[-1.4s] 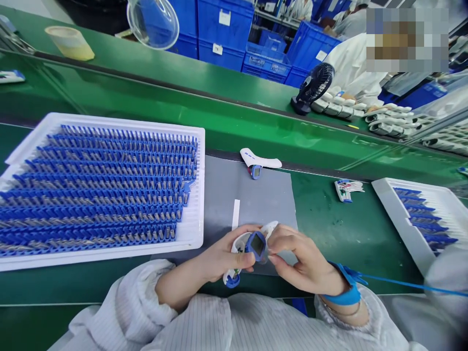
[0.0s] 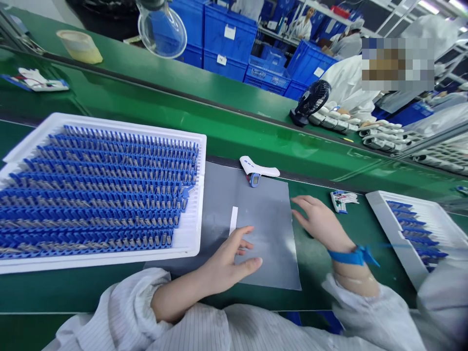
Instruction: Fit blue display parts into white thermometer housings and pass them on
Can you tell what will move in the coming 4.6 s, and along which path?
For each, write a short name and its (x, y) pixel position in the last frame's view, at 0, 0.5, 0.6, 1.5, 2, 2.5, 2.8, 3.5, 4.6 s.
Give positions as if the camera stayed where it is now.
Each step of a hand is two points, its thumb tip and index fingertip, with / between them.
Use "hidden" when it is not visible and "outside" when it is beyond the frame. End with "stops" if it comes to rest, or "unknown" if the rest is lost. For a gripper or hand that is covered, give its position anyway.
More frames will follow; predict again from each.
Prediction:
white thermometer housing with blue display: (310, 250) (376, 243) (376, 243) (376, 243) hidden hidden hidden hidden hidden
white thermometer housing with blue display: (256, 170) (254, 188) (258, 245) (237, 270) (235, 265) (235, 264) (234, 265) (239, 270) (244, 253)
left hand: (260, 260)/(253, 230) (229, 219)/(236, 214) (233, 223)/(252, 225) (246, 277)/(262, 254) (248, 264)/(258, 243) (249, 263)/(257, 243) (249, 263)/(258, 246) (248, 263)/(262, 251) (262, 274)/(256, 241)
right hand: (295, 209)/(288, 202) (273, 191)/(264, 188) (271, 225)/(266, 226) (264, 278)/(254, 269) (262, 268)/(252, 261) (261, 267)/(252, 261) (263, 268)/(255, 264) (273, 271)/(273, 282) (258, 269)/(247, 262)

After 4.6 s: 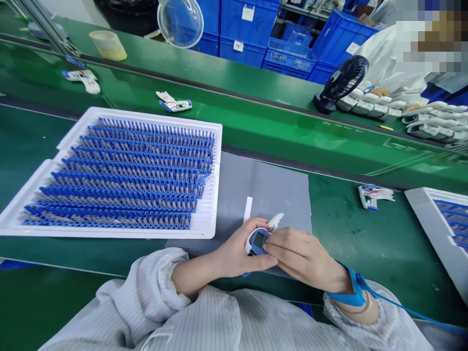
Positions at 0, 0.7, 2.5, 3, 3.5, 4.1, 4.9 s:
white thermometer housing with blue display: (259, 240) (260, 242) hidden hidden (386, 216) stops
white thermometer housing with blue display: hidden hidden (216, 94) (228, 142) (251, 240) (251, 247) (248, 250)
right hand: (273, 256)/(262, 249) (272, 260)/(262, 250) (224, 105)/(217, 103) unknown

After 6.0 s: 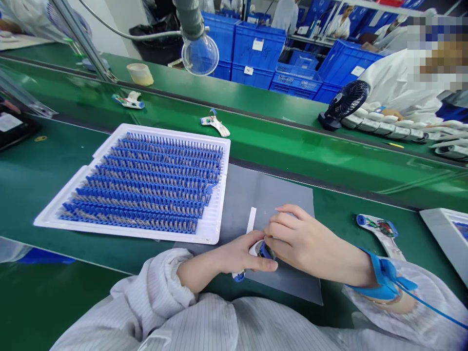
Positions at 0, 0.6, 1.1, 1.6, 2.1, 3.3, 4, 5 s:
white thermometer housing with blue display: (252, 256) (252, 253) (250, 255) (251, 256) (253, 255) (260, 249) (264, 255) (326, 224)
left hand: (281, 269)/(277, 249) (267, 248)/(272, 238) (270, 259)/(271, 241) (272, 260)/(273, 244) (275, 272)/(272, 244) (269, 273)/(272, 246) (274, 284)/(278, 252) (269, 242)/(264, 217)
right hand: (270, 240)/(273, 247) (280, 255)/(277, 256) (272, 254)/(267, 249) (274, 255)/(274, 259) (275, 258)/(272, 259) (278, 267)/(263, 267) (280, 274)/(269, 272) (345, 215)/(346, 215)

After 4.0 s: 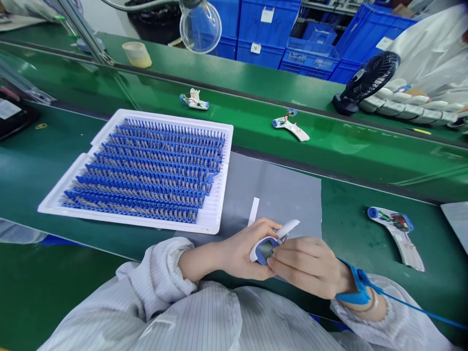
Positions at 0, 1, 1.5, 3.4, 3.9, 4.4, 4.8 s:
white thermometer housing with blue display: (266, 248) (334, 217) (352, 208) hidden hidden (381, 205) (381, 205)
white thermometer housing with blue display: hidden hidden hidden hidden hidden (255, 214) (248, 223)
left hand: (276, 278)/(281, 245) (272, 234)/(268, 208) (271, 236)/(272, 230) unknown
right hand: (283, 268)/(271, 266) (358, 208)/(359, 208) (392, 213)/(379, 200) unknown

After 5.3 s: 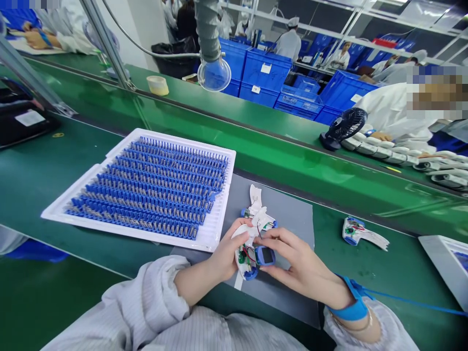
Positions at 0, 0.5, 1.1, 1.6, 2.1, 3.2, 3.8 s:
white thermometer housing with blue display: (247, 253) (248, 268) (247, 266) (247, 266) (247, 268) (250, 258) (250, 255)
left hand: (251, 233)/(251, 227) (261, 270)/(270, 249) (260, 262)/(269, 249) (265, 268)/(271, 251) (270, 281)/(270, 262) (262, 269)/(266, 240) (268, 274)/(266, 244)
right hand: (265, 261)/(256, 243) (269, 268)/(262, 253) (270, 266)/(264, 259) (276, 258)/(271, 253) (271, 257)/(274, 264) (272, 260)/(265, 259) (266, 264)/(256, 261)

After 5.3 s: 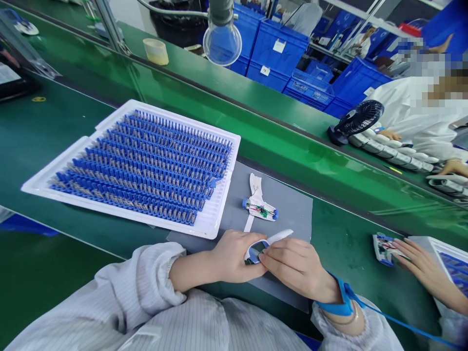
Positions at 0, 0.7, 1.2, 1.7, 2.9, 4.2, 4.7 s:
white thermometer housing with blue display: (260, 250) (350, 247) stops
white thermometer housing with blue display: (257, 203) (260, 199) (253, 225) (266, 231) (255, 250) (251, 251) (252, 254)
left hand: (267, 263)/(270, 240) (259, 235)/(249, 210) (257, 240)/(242, 206) (258, 245)/(266, 220) (262, 265)/(269, 243) (263, 256)/(268, 241) (269, 264)/(270, 245)
right hand: (269, 262)/(259, 258) (265, 217)/(264, 200) (297, 255)/(280, 226) (275, 256)/(272, 235) (275, 262)/(266, 257) (268, 263)/(264, 253) (280, 250)/(270, 243)

